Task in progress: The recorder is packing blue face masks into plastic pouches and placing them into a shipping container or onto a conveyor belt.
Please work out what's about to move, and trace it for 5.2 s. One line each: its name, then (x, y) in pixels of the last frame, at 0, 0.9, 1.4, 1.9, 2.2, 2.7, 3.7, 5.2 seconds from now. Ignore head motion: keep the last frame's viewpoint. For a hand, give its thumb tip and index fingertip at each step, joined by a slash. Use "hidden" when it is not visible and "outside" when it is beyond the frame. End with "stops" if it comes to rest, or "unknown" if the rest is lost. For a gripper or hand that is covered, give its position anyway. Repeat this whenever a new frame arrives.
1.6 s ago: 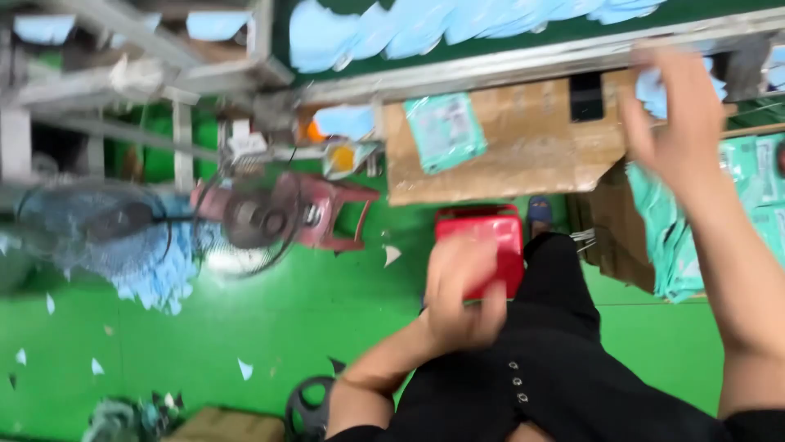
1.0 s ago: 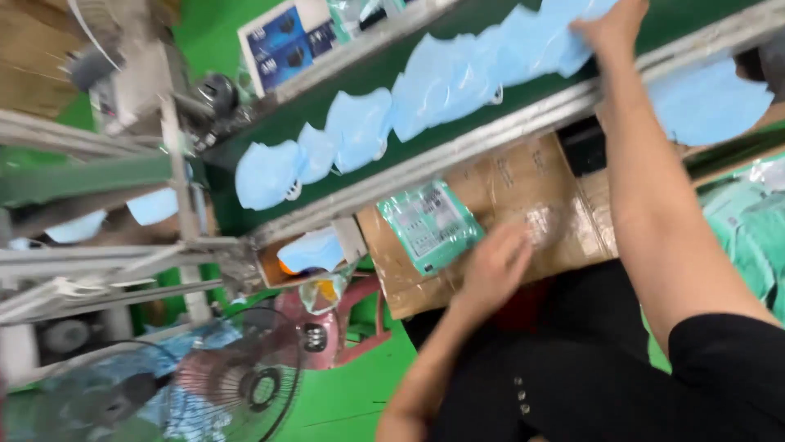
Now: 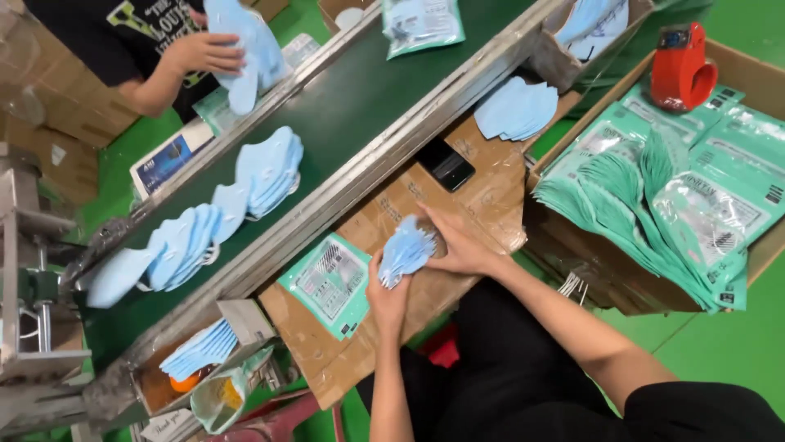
stack of blue face masks: (406, 252) (418, 249) (434, 248) (428, 240) (441, 212) (402, 253) (396, 273) (428, 290)
green plastic pouch: (331, 284) (331, 284) (331, 284) (331, 284) (331, 284) (300, 277) (353, 255) (312, 283)
left hand: (413, 267)/(383, 243) (439, 270)/(380, 240) (442, 272)/(398, 235) (433, 251)/(401, 230) (416, 262)/(373, 242) (365, 292)/(365, 278) (381, 279)/(374, 270) (371, 287)/(370, 282)
right hand: (420, 263)/(415, 202) (428, 267)/(421, 201) (440, 264)/(434, 204) (445, 263)/(434, 222) (460, 215)/(455, 204) (419, 231)/(417, 219) (397, 261)/(401, 232) (445, 231)/(452, 236)

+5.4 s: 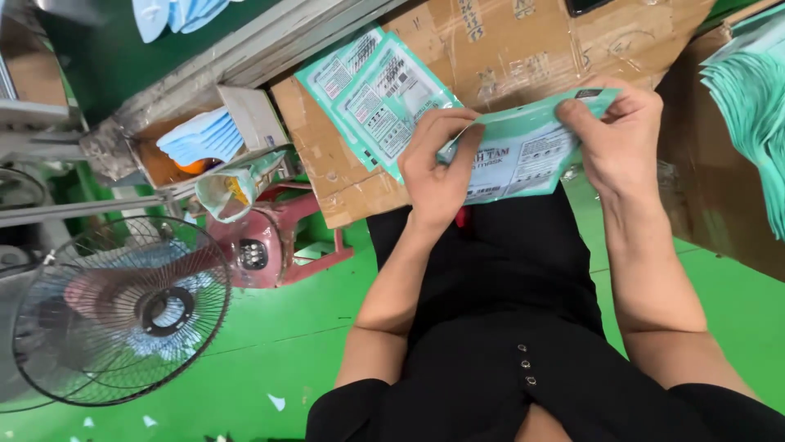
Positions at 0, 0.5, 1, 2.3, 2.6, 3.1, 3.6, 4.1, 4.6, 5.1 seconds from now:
stack of blue face masks: (515, 162) (549, 96) hidden hidden hidden hidden hidden hidden hidden hidden
stack of blue face masks: hidden hidden outside (561, 106) (556, 112) (562, 124) (500, 108) (459, 131) (459, 122) (435, 106)
green plastic pouch: (521, 147) (563, 80) hidden hidden hidden hidden hidden hidden hidden hidden
left hand: (478, 130)/(474, 123) (525, 24)/(521, 10) outside (505, 125)/(492, 83) (530, 146)/(491, 79) (530, 145)/(507, 84) (479, 143)/(458, 102) (440, 132)/(442, 117) (456, 145)/(450, 133) (447, 125)/(434, 116)
right hand: (562, 106)/(570, 99) (596, 69)/(604, 44) unknown

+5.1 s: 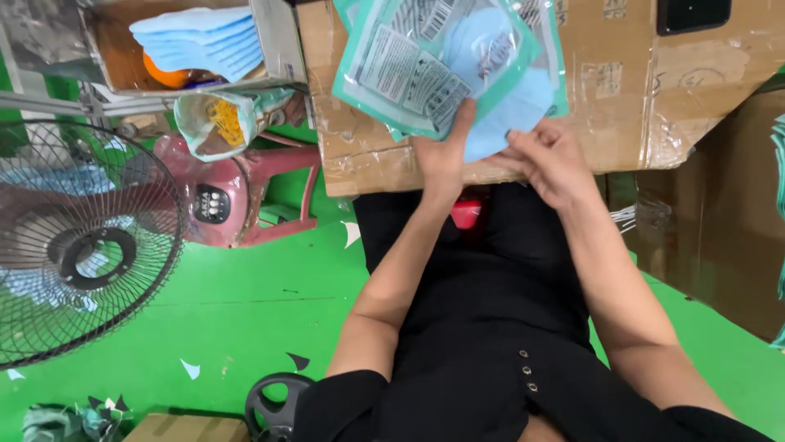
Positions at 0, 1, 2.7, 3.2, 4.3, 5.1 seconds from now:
stack of blue face masks: (500, 83) (559, 145) hidden hidden hidden hidden
stack of blue face masks: hidden hidden outside (618, 76) (669, 48) (593, 78)
green plastic pouch: (432, 64) (568, 120) hidden hidden hidden hidden
green plastic pouch: hidden (508, 33) (508, 33) (508, 33) (491, 39) (581, 23)
left hand: (481, 110)/(466, 95) (496, 97)/(498, 88) outside (556, 105)/(560, 42) (502, 102)/(516, 83) (543, 113)/(543, 104)
right hand: (527, 120)/(527, 104) (654, 63)/(656, 76) outside (582, 109)/(679, 17) (688, 54)/(722, 23) (591, 80)/(605, 65)

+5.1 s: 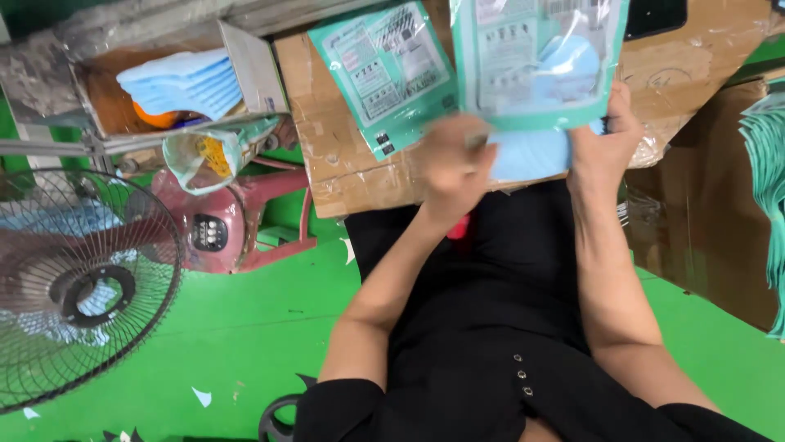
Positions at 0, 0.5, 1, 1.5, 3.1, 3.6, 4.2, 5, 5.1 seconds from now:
stack of blue face masks: (549, 113) (525, 79) (534, 118) (545, 164) hidden hidden hidden hidden hidden
stack of blue face masks: hidden hidden hidden hidden hidden (548, 98) (540, 89) (480, 145) (495, 119)
green plastic pouch: (537, 59) (508, 70) (533, 131) (563, 147) hidden hidden hidden hidden hidden
green plastic pouch: (384, 76) (384, 76) (384, 76) (384, 76) (384, 76) (384, 76) (384, 76) (401, 79) (423, 95)
left hand: (510, 144)/(509, 136) (506, 134)/(505, 118) (533, 140)/(532, 101) (489, 131)/(489, 121) outside (526, 157)/(496, 72) (493, 133)/(470, 74) (437, 112)/(432, 104) (453, 144)/(459, 125)
right hand: (555, 109)/(566, 94) (536, 124)/(527, 112) (558, 137)/(574, 124) (631, 97)/(634, 108) (710, 44)/(719, 29) (527, 141)/(560, 71) (558, 99)/(567, 69) (481, 124)/(496, 113) (495, 111)/(506, 100)

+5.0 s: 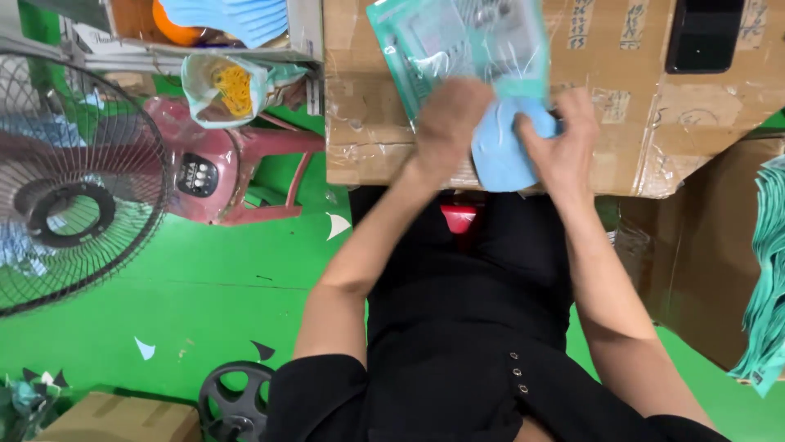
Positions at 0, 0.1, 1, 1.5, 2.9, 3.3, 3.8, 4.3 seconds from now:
stack of blue face masks: (512, 144) (534, 120) (547, 96) (569, 151) hidden hidden hidden hidden
stack of blue face masks: hidden hidden hidden hidden hidden (635, 117) (597, 136) (644, 96)
green plastic pouch: (478, 49) (509, 66) (556, 94) (590, 138) hidden hidden hidden hidden
green plastic pouch: hidden (446, 62) (446, 62) (446, 62) (446, 62) (446, 62) (446, 62) (465, 71)
left hand: (481, 100)/(479, 91) (494, 134)/(508, 115) (569, 224)/(576, 210) (519, 114)/(517, 100) unknown
right hand: (517, 123)/(535, 114) (536, 112)/(549, 103) (583, 118)/(592, 99) (655, 112)/(665, 97) outside (609, 135)/(644, 84) (569, 160)/(674, 81) (640, 113)/(668, 86)

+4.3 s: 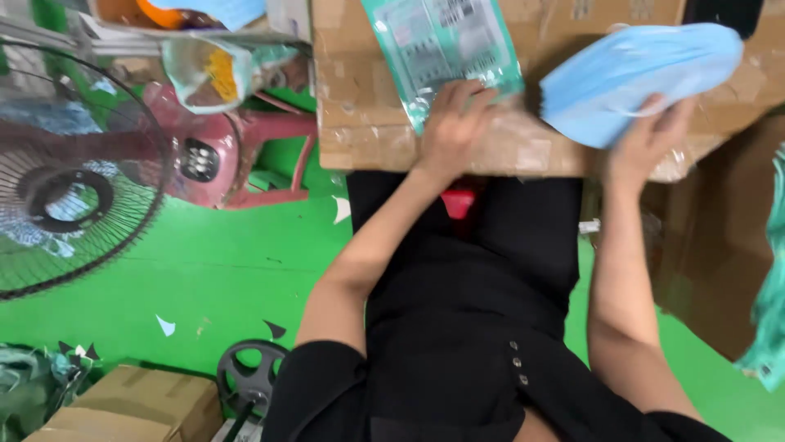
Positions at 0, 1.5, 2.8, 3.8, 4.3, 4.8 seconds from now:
stack of blue face masks: (638, 80) (499, 114) (437, 82) (512, 164) (511, 177) hidden
green plastic pouch: (444, 52) (423, 55) (397, 65) (534, 154) (528, 161) outside
left hand: (505, 118)/(501, 81) (458, 119)/(462, 106) (430, 138)/(427, 122) (458, 130)/(455, 120) (497, 138)/(493, 128) unknown
right hand: (633, 97)/(663, 69) (538, 94)/(529, 82) (463, 135)/(458, 129) (582, 106)/(588, 93) (544, 128)/(550, 118) outside

